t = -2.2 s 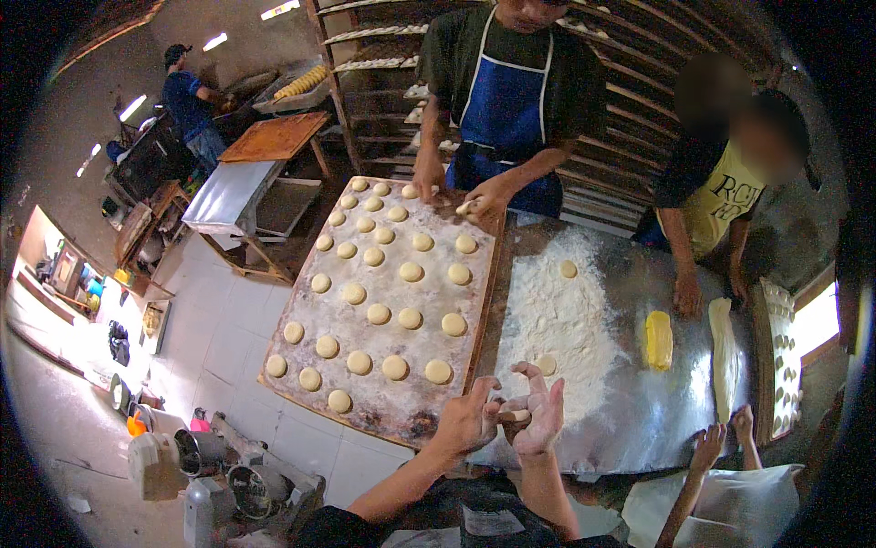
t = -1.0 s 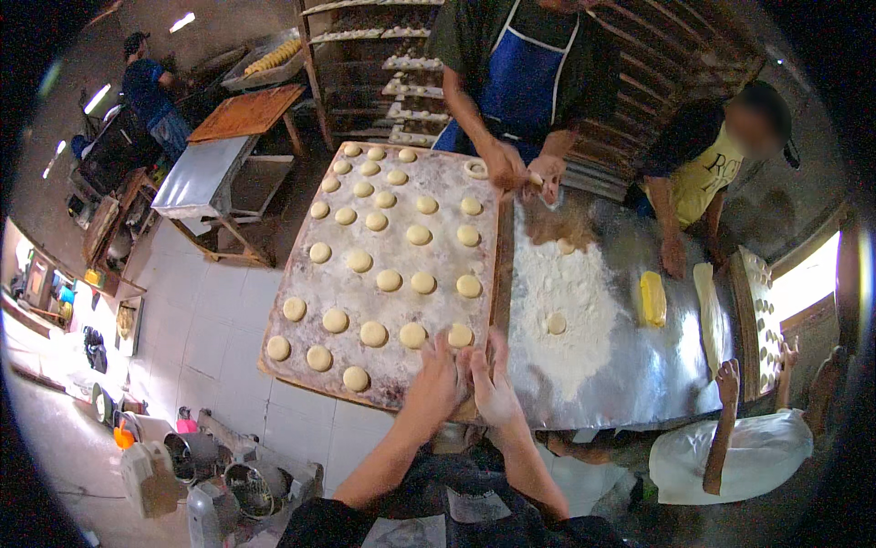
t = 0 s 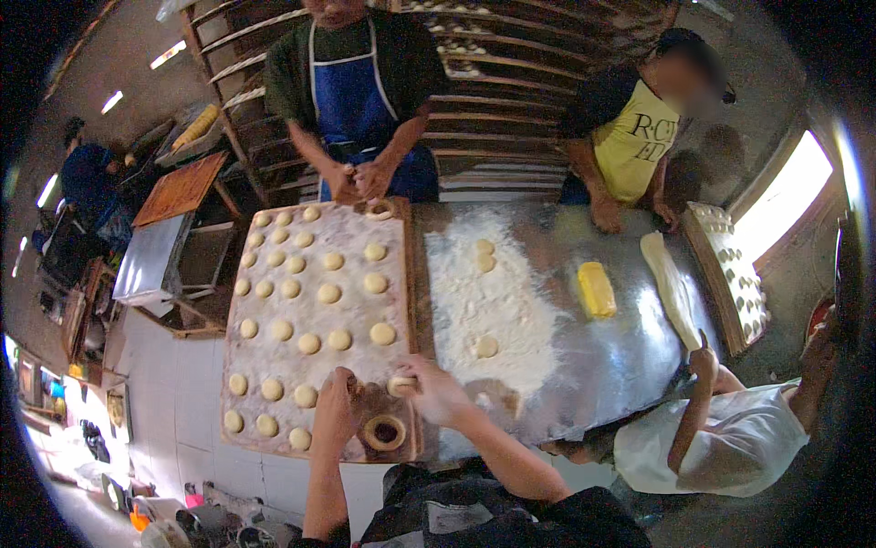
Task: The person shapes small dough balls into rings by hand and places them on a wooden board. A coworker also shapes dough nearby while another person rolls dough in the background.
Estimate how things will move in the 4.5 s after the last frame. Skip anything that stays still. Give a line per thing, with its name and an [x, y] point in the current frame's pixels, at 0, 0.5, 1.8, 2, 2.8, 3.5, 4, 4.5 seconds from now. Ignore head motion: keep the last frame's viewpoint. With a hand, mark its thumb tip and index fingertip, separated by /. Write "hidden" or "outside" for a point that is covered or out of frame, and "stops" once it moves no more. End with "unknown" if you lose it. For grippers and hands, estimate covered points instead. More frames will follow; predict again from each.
dough piece: [485, 347] [519, 341] [434, 407] [424, 413] [388, 400] [376, 384] stops
dough ball: [401, 386] hidden [499, 317] stops
dough piece: [350, 384] [497, 316] [484, 347] stops
left hand: [366, 393]/[356, 381] [494, 318]/[493, 306] [415, 389]/[410, 379] [401, 392]/[400, 383] [384, 380]/[384, 372] [371, 355]/[346, 340] [370, 399]/[355, 366] [371, 397]/[354, 363]
right hand: [407, 389]/[407, 365] [513, 345]/[518, 330] [441, 385]/[413, 368] [412, 400]/[413, 353] [393, 402]/[389, 363] [392, 357]/[422, 327] [394, 393]/[411, 354] [393, 377]/[408, 342]

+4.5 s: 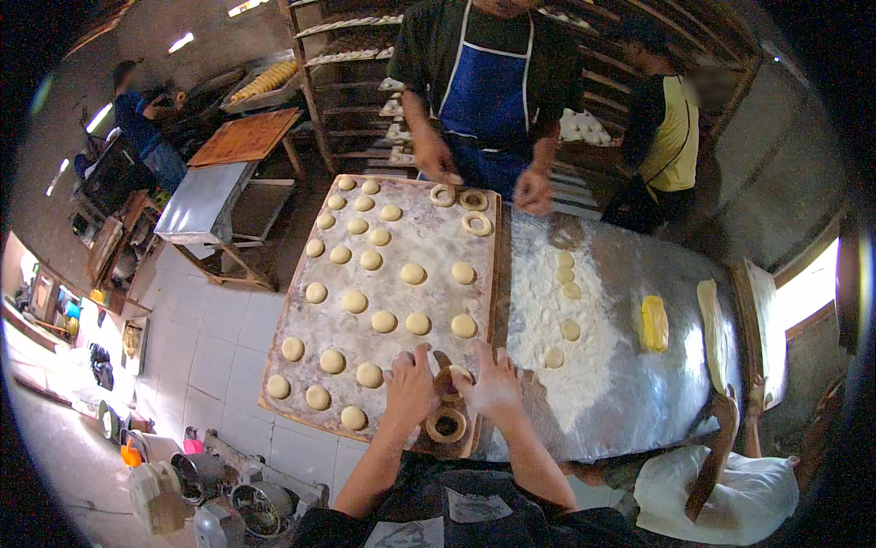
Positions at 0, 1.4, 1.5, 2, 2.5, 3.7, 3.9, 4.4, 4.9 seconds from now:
dough piece: [553, 358] [590, 357] [586, 358] [560, 374] [519, 378] [466, 333] [462, 340] stops
dough piece: [463, 325] [463, 325] [463, 325] [463, 325] [463, 325] [463, 325] [495, 336] [551, 356] [589, 364]
dough ball: [383, 322] [383, 322] [383, 322] [383, 322] [383, 322] [383, 322] [383, 324] [505, 344] hidden
left hand: [434, 386]/[424, 348] [596, 363]/[585, 351] [591, 367]/[584, 349] [559, 365]/[551, 346] [508, 350]/[504, 349] [449, 338]/[442, 307] [422, 335]/[413, 310] [498, 351]/[495, 333] [578, 367]/[572, 356]
right hand: [462, 370]/[483, 338] [581, 361]/[591, 340] [578, 349]/[594, 324] [570, 344]/[551, 334] [530, 360]/[516, 326] [467, 339]/[484, 296] [490, 345]/[506, 312] [549, 360]/[559, 350] [584, 369]/[596, 348]

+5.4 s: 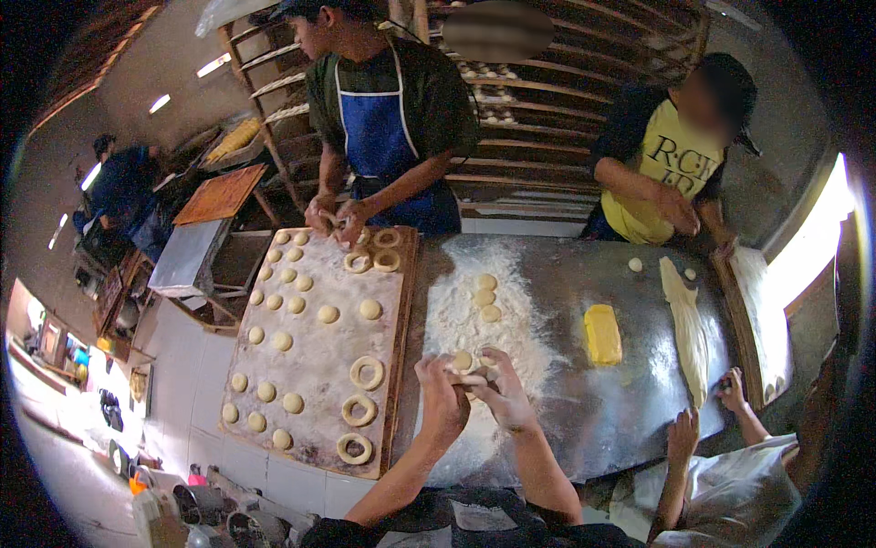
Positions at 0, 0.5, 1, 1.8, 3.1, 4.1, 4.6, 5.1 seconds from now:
dough piece: [471, 379] [436, 396] [354, 402] [307, 381] [317, 407] stops
dough piece: [293, 403] [293, 403] [293, 403] [293, 403] [285, 402] [504, 398] [452, 397] [410, 410]
left hand: [460, 382]/[458, 361] [432, 385]/[428, 373] [375, 385]/[376, 380] [321, 378]/[322, 372] [299, 441]/[286, 437] [502, 408]/[497, 399] [443, 400]/[435, 376] [376, 391]/[378, 384]
right hand: [476, 386]/[484, 347] [449, 375]/[451, 349] [382, 397]/[370, 365] [317, 374]/[340, 347] [286, 422]/[282, 403] [503, 404]/[513, 383] [475, 388]/[460, 365] [415, 379]/[396, 365]

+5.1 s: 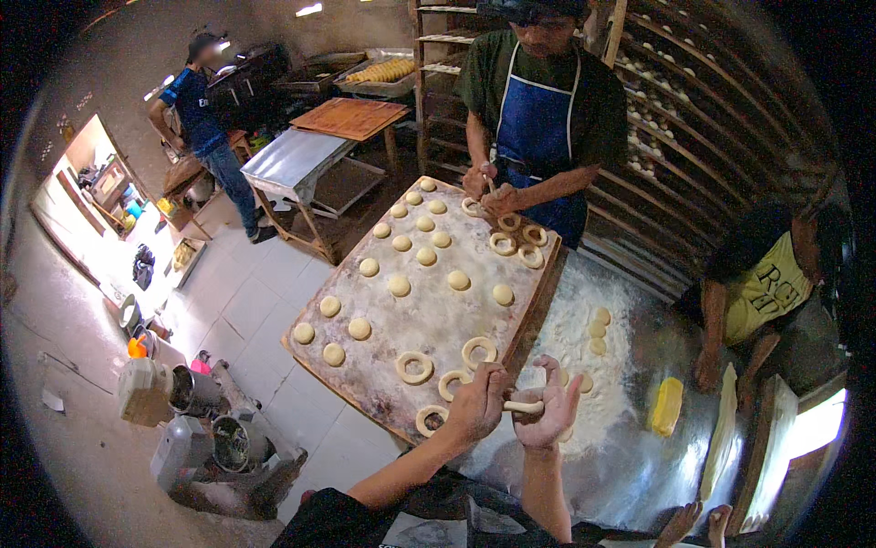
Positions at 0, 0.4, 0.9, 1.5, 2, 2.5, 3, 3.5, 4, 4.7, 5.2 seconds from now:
dough piece: [521, 407] [473, 371] [462, 325] [447, 325] [441, 336] stops
dough piece: hidden [561, 431] [561, 431] [561, 431] [561, 431] [561, 431] [560, 431] [574, 429] [566, 417] [449, 414] [410, 404]
left hand: [498, 377]/[499, 370] [468, 349]/[468, 346] [462, 314]/[460, 311] [439, 339]/[435, 305] [404, 358]/[410, 325] [411, 372]/[410, 330] [465, 382]/[468, 364] [560, 436]/[570, 416] [559, 415]/[558, 403] [448, 393]/[450, 392] [407, 380]/[409, 379]
right hand: [544, 380]/[518, 358] [483, 370]/[483, 337] [462, 313]/[475, 303] [451, 339]/[473, 303] [426, 371]/[449, 329] [568, 426]/[585, 416] [551, 435]/[562, 430] [562, 422]/[595, 396] [579, 417]/[581, 394] [448, 409]/[463, 370] [414, 392]/[428, 360]

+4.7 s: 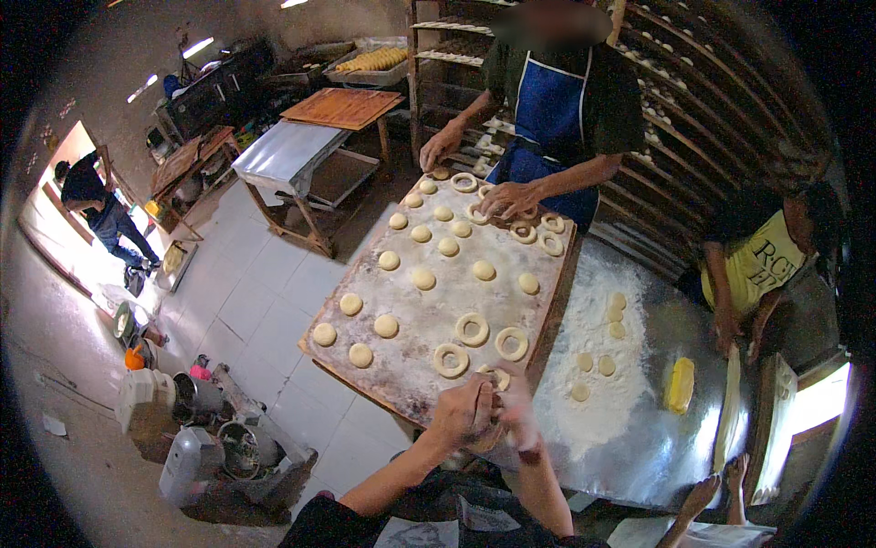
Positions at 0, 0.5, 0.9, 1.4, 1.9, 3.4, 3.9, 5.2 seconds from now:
dough piece: [495, 408] [456, 402] [431, 398] [428, 390] [429, 401] stops
dough piece: [386, 326] [386, 326] [386, 326] [386, 326] [381, 326] [611, 393] [565, 407] [413, 364]
dough piece: [360, 355] [360, 355] [360, 355] [360, 355] [364, 356] [587, 417] stops
left hand: [490, 387]/[490, 385] [448, 377]/[446, 376] [433, 353]/[415, 341] [425, 391]/[417, 360] [360, 363]/[350, 354] [594, 400]/[603, 380] [558, 386]/[556, 376] [413, 351]/[401, 341]
right hand: [491, 403]/[500, 362] [458, 389]/[465, 354] [456, 365]/[490, 342] [441, 397]/[458, 352] [381, 331]/[388, 312] [602, 391]/[612, 371] [579, 397]/[564, 378] [416, 347]/[430, 323]

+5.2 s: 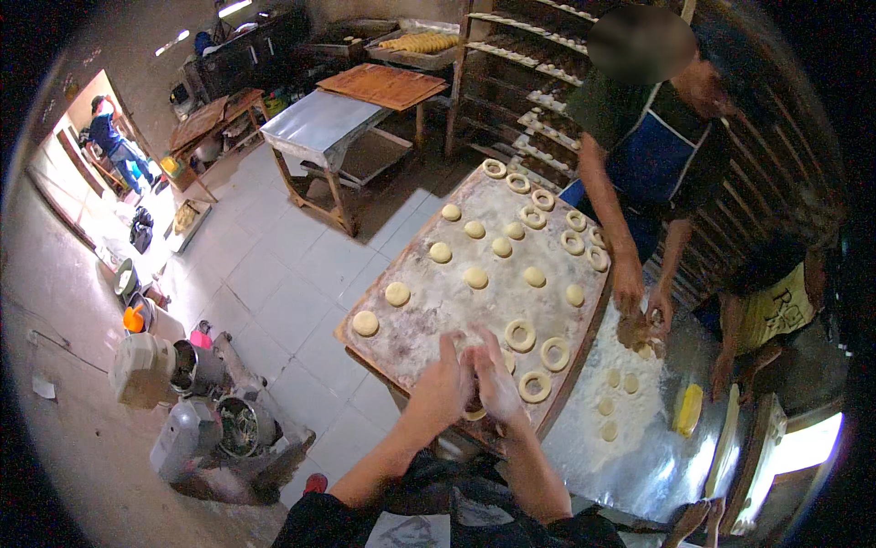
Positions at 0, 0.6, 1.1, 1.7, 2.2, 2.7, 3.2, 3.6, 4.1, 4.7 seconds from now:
dough piece: [469, 367] [442, 384] stops
dough piece: [609, 430] [609, 430] [607, 430] [630, 424] [626, 424] [559, 407] [458, 365] [393, 354] stops
dough ball: [364, 323] [364, 323] [364, 323] [364, 323] [364, 323] [364, 323] [364, 323] [366, 323] [368, 323] [462, 333]
dough ball: [397, 293] [397, 293] [397, 293] [397, 293] [397, 293] [397, 293] [397, 293] [397, 293] [397, 293] [564, 383]
left hand: [466, 352]/[452, 340] [432, 370]/[421, 337] [582, 422]/[586, 410] [614, 424]/[623, 408] [615, 412]/[605, 397] [534, 379]/[533, 380] [438, 340]/[436, 337] [386, 317]/[364, 300] [385, 341]/[360, 320] [473, 339]/[465, 328]
right hand: [476, 350]/[483, 325] [463, 384]/[482, 341] [600, 431]/[611, 429] [619, 418]/[642, 393] [630, 407]/[615, 389] [557, 385]/[548, 353] [459, 338]/[459, 315] [403, 315]/[429, 281] [404, 320]/[419, 286] [561, 381]/[567, 367]

